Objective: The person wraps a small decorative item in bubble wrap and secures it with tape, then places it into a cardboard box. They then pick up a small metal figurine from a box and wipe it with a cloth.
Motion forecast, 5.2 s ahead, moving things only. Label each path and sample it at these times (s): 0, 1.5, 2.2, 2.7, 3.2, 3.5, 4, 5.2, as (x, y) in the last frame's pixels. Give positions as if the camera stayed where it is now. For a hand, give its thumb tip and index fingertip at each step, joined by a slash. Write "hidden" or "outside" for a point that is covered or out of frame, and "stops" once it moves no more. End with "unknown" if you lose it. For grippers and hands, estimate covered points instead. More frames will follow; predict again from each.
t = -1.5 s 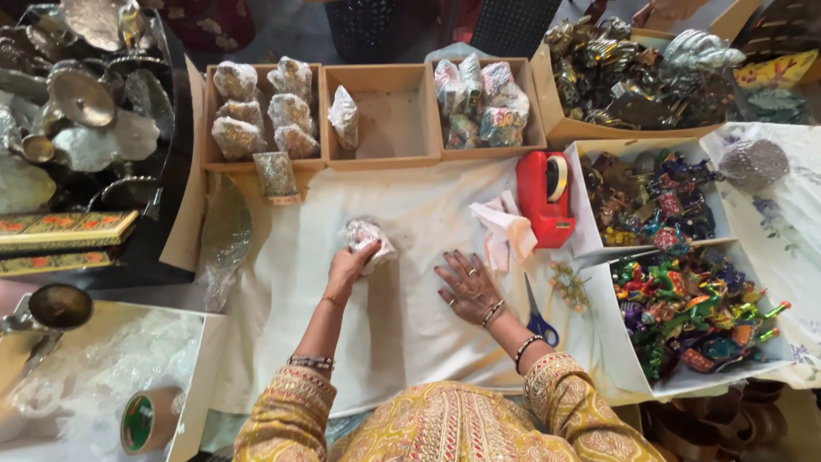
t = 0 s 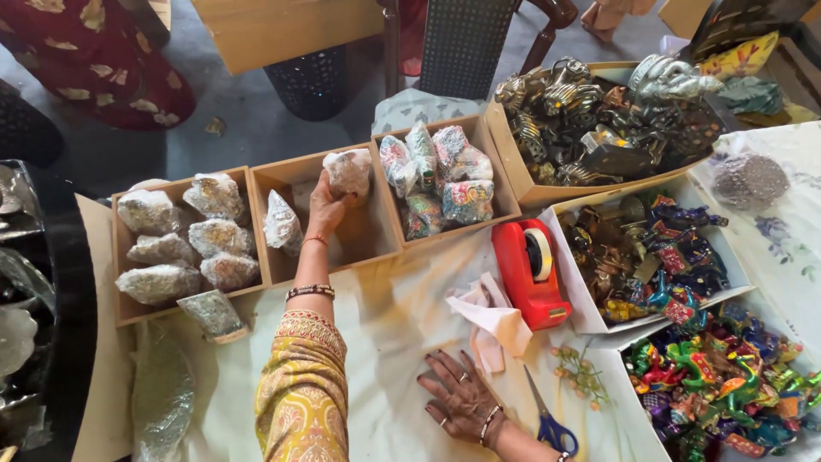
bubble-wrapped pointed ornament: (281, 222) (282, 190) (286, 201) stops
pale pink cloth: (490, 320) (490, 320) (490, 320) (490, 320) (491, 286) (417, 328) (439, 455) (446, 415)
left hand: (354, 195)/(341, 167) (298, 206)/(278, 183) (395, 346)/(381, 314) (417, 440)/(412, 401) outside/(307, 456) outside/(296, 460) outside/(308, 442) outside
right hand: (431, 408)/(423, 378) (430, 401)/(421, 373) (427, 402)/(420, 373) (424, 395)/(418, 370) (496, 320)/(487, 298) (412, 349)/(405, 334) outside (456, 432)/(452, 417)

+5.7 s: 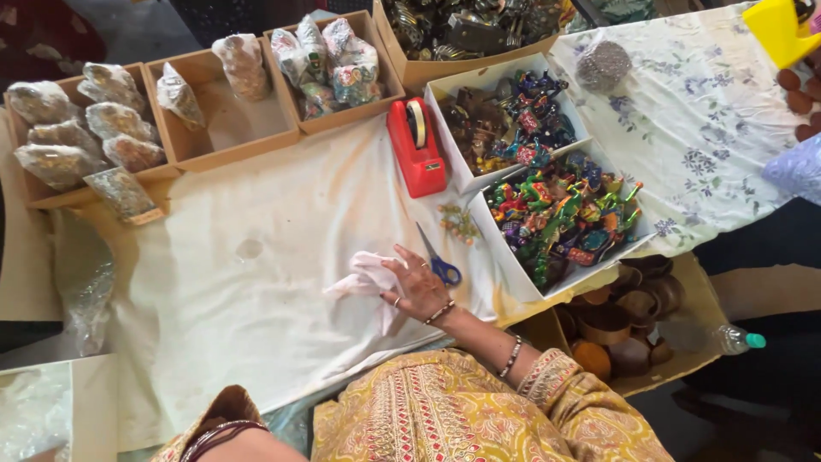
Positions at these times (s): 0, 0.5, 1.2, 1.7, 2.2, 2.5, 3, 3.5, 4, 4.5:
pale pink cloth: (369, 282) (386, 288) stops
small teal painted figurine: (529, 154) (520, 152) (570, 160) hidden hidden hidden hidden hidden hidden hidden
dark blue and red figurine: hidden hidden (537, 113) (533, 115) (547, 125) (572, 217) hidden hidden hidden hidden
purple painted elephant figurine: hidden hidden hidden hidden hidden hidden (544, 102) (534, 103) (561, 90) (611, 200)
right hand: (385, 295)/(385, 261) (511, 163)/(516, 147) (566, 166)/(569, 148) (529, 132)/(537, 100) (559, 131)/(565, 110) (585, 218)/(578, 199) (562, 138)/(565, 116) (532, 121)/(534, 74) (554, 117)/(572, 74) (601, 224)/(623, 176)

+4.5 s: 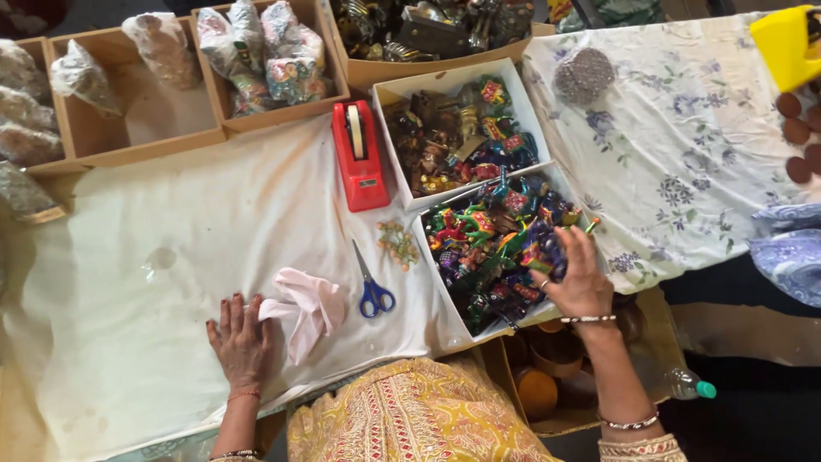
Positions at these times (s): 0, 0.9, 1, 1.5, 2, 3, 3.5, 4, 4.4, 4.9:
green and yellow elephant figurine: (512, 145) (500, 132) (498, 133) (502, 135) (505, 132) (498, 235) (491, 238) stops
small navy painted figurine: hidden hidden hidden hidden hidden (497, 162) (497, 162) (486, 160) (520, 145) (562, 181)
right hand: (534, 275)/(561, 228) (499, 145)/(510, 119) (496, 145)/(509, 119) (505, 149)/(514, 122) (512, 155)/(512, 120) (518, 266)/(521, 227) (504, 160)/(509, 148) (479, 166)/(491, 152) (534, 139)/(532, 136) (572, 175)/(571, 171)

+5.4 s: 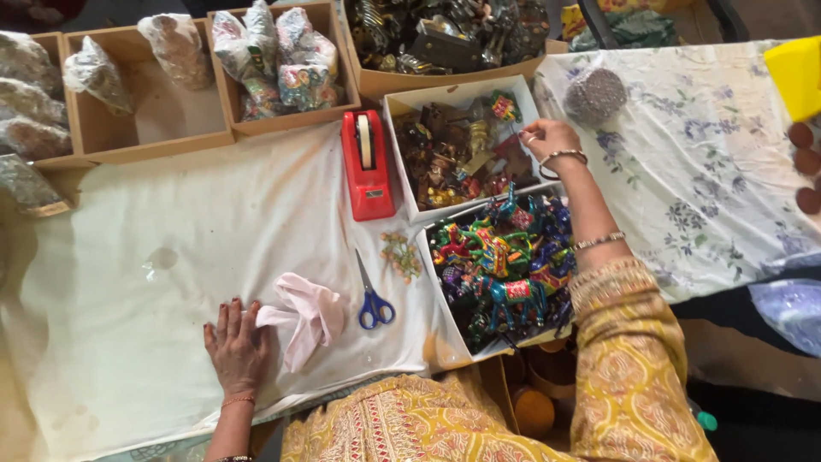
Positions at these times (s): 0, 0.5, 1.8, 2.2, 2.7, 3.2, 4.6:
gold painted elephant figurine: (443, 196) (443, 196) (443, 196) (435, 192) (503, 209) (531, 225) hidden
right hand: (522, 137)/(525, 133) (513, 129)/(509, 97) (500, 198)/(504, 190) (445, 200)/(445, 193) (522, 202)/(516, 196) (552, 219)/(545, 211) (419, 128)/(416, 118)

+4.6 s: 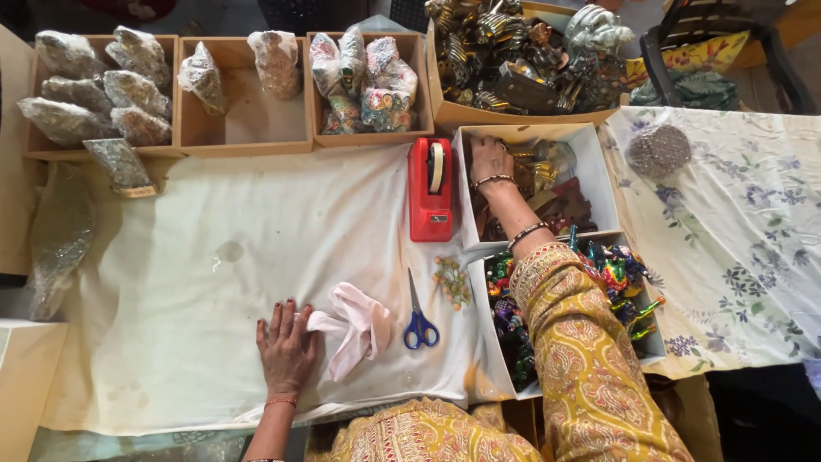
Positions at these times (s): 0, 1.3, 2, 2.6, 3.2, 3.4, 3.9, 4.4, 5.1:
small red painted figurine: hidden hidden hidden hidden hidden (555, 214) (554, 208) (576, 193) (640, 277)
right hand: (480, 153)/(478, 143) (629, 327)/(625, 317) (651, 278)/(658, 271) (526, 216)/(533, 211) (531, 202)/(545, 205) (551, 184)/(563, 189) (551, 215)/(563, 203) (593, 193)/(601, 199) (645, 272)/(656, 296)

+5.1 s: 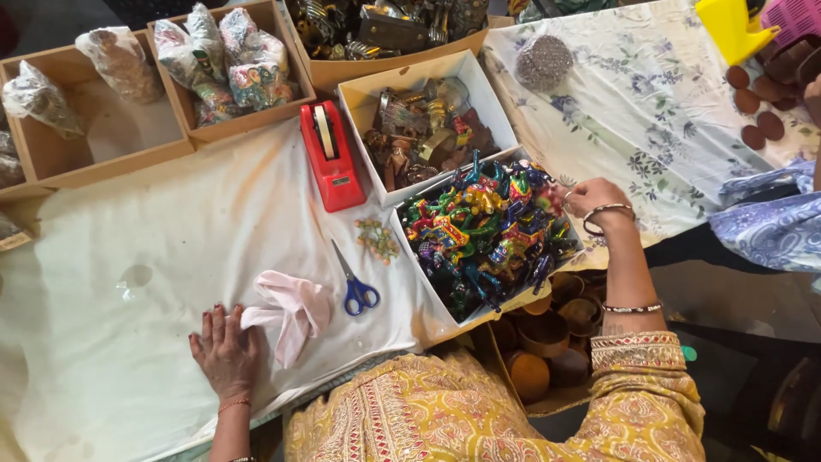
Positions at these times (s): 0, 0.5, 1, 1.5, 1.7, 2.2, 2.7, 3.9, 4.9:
pale pink cloth: (289, 312) (289, 312) (276, 317) (305, 390) (269, 298) (172, 308) (240, 310) (286, 284) (294, 291)
left hand: (251, 327)/(239, 307) (250, 331)/(238, 311) (253, 327)/(237, 307) (281, 421)/(273, 393) (196, 400)/(180, 374) (103, 410)/(71, 392) (102, 413)/(70, 395) (99, 410)/(69, 392) (235, 303)/(215, 277)
right hand: (556, 190)/(572, 209) (502, 194)/(505, 192) (297, 347)/(262, 307) (319, 386)/(294, 384) (290, 308)/(257, 312) (191, 341)/(162, 334) (257, 310)/(245, 305) (294, 306)/(277, 290) (294, 322)/(290, 285)

